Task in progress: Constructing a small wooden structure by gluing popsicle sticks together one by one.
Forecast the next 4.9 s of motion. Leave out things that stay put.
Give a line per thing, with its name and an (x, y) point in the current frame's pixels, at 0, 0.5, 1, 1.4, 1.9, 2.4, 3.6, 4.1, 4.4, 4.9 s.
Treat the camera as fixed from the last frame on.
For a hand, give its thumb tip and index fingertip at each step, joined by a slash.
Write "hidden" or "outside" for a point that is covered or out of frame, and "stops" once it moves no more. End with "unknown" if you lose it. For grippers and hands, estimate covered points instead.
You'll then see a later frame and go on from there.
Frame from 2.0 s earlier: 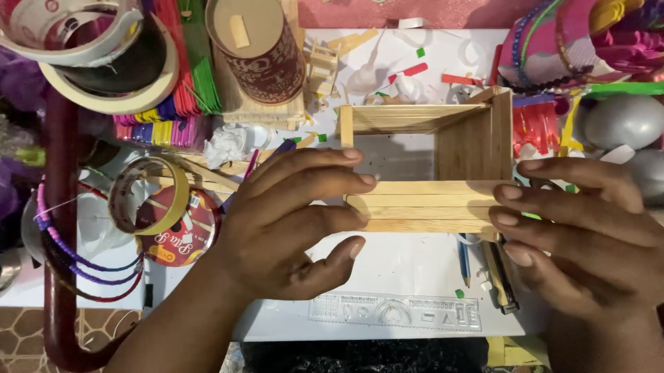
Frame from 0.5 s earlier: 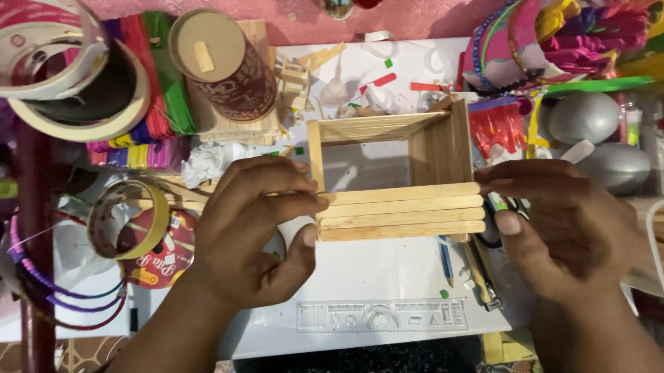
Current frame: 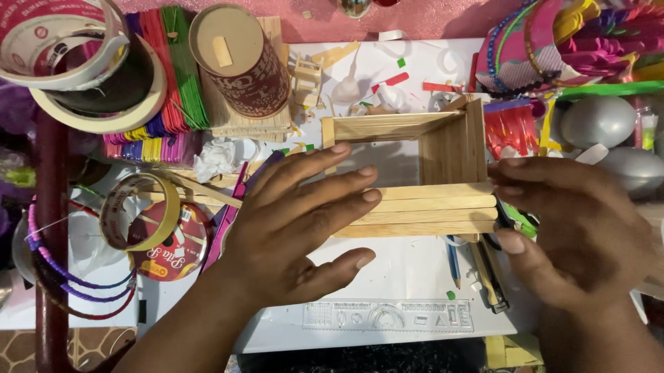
left hand: (371, 253)/(374, 199) (366, 237)/(372, 199) (350, 250)/(365, 196) (351, 244)/(356, 192) (346, 238)/(355, 194) (344, 238)/(355, 194) (334, 246)/(335, 224) (336, 247)/(336, 234) (337, 251)/(328, 224) (322, 274)/(306, 229)
right hand: (504, 231)/(509, 188) (485, 243)/(486, 217) (518, 238)/(507, 204) (528, 224)/(522, 198) (510, 234)/(517, 213) (495, 234)/(507, 214) (496, 234)/(511, 214) (497, 236)/(509, 211) (553, 247)/(559, 203) outside

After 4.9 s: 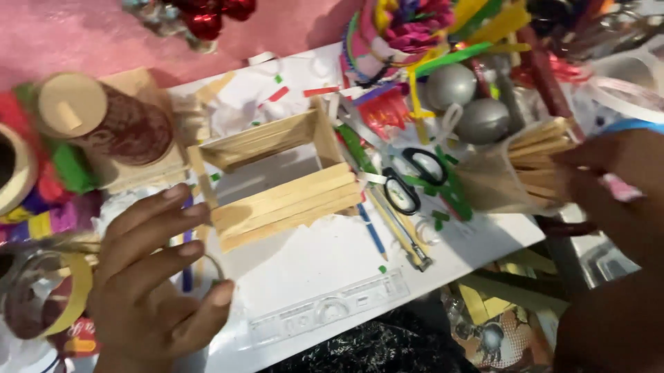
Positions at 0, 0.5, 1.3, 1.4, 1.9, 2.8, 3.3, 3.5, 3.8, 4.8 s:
plain wooden popsicle stick: hidden hidden hidden hidden (514, 100) (273, 169) (274, 173) (276, 174) (279, 179) (278, 184)
left hand: (227, 283)/(196, 247) (220, 272)/(182, 246) (216, 271)/(184, 249) (216, 268)/(182, 246) (166, 252)/(165, 228) (191, 216)/(207, 193) stops
right hand: (579, 175)/(563, 153) (556, 147)/(556, 139) (549, 131)/(558, 133) (547, 134)/(548, 128) (524, 105)/(530, 109) (344, 145)/(337, 127) (348, 153)/(336, 142) (358, 150)/(340, 142) (361, 156)/(347, 151) (363, 163)/(347, 155)

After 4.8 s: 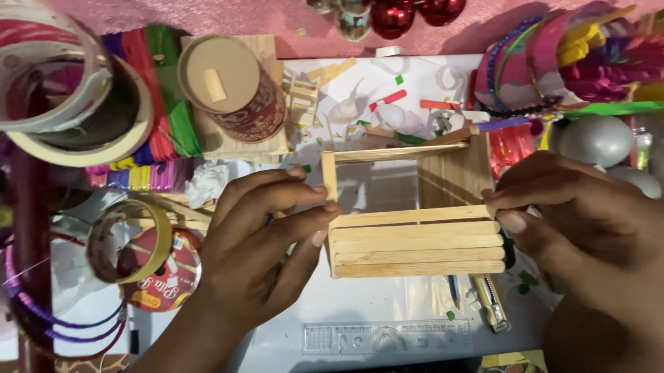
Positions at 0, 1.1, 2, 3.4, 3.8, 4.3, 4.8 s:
left hand: (318, 229)/(333, 212) (318, 228)/(333, 213) (318, 228)/(333, 213) (350, 271)/(349, 235) (348, 269)/(349, 237) (347, 283)/(350, 263) (351, 279)/(352, 265)
right hand: (507, 217)/(492, 203) (506, 218)/(489, 207) (504, 218)/(490, 207) (486, 275)/(477, 202) (509, 266)/(492, 202) (492, 271)/(483, 257) (467, 276)/(468, 258)

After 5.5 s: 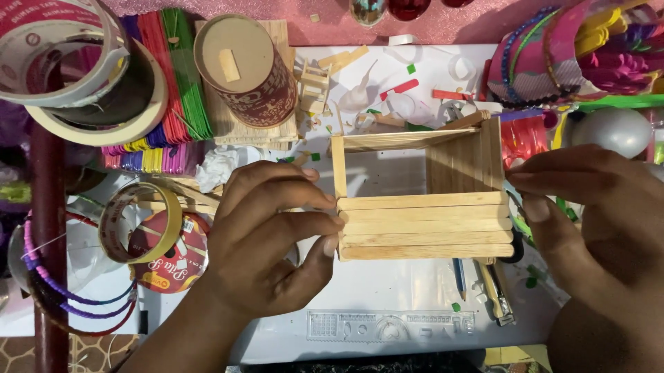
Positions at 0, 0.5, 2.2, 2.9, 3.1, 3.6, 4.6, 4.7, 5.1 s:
left hand: (329, 235)/(335, 227) (331, 230)/(335, 223) (287, 254)/(288, 227) (288, 257)/(293, 228) (291, 255)/(293, 230) (296, 255)/(301, 230) (319, 208)/(341, 179) (320, 207)/(344, 179) (321, 209)/(347, 186)
right hand: (529, 199)/(517, 181) (531, 206)/(517, 182) outside outside outside outside (507, 176)/(523, 155) (507, 181)/(516, 155) (509, 180)/(514, 157)

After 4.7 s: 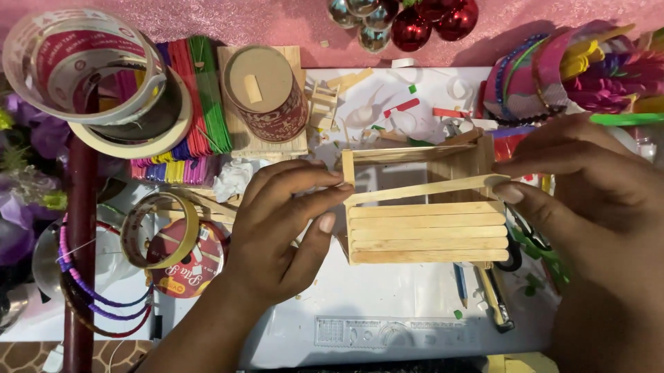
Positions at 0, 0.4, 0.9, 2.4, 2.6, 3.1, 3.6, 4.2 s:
right hand: (495, 192)/(503, 168) (498, 191)/(501, 170) (501, 189)/(496, 176) (510, 195)/(494, 184) (510, 195)/(488, 183) (512, 191)/(492, 184) (511, 196)/(491, 189) (512, 196)/(492, 186)

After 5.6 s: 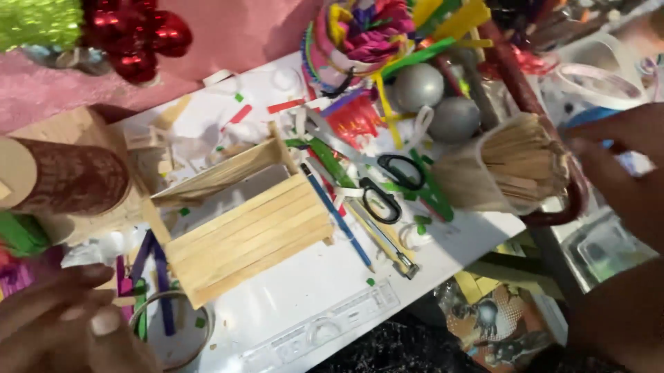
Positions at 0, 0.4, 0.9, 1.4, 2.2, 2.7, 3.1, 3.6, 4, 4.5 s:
plain wooden popsicle stick: hidden hidden hidden (510, 114) (215, 201) (217, 206) (235, 202) (219, 208) (223, 209) (223, 212)
left hand: (95, 300)/(94, 306) (113, 304)/(88, 302) (108, 314)/(86, 314) (109, 318)/(95, 313) (137, 291)/(148, 247) (134, 292)/(148, 249) (119, 290)/(137, 257) (132, 287)/(138, 251) (139, 283)/(146, 241) (135, 286)/(146, 242)
right hand: (578, 139)/(563, 134) (523, 132)/(531, 119) (516, 140)/(515, 128) (484, 114)/(474, 123) (285, 164)/(274, 147) (294, 159)/(283, 154) (299, 167)/(288, 159) (306, 166)/(288, 161) (301, 172)/(290, 163) (303, 175)/(295, 171)

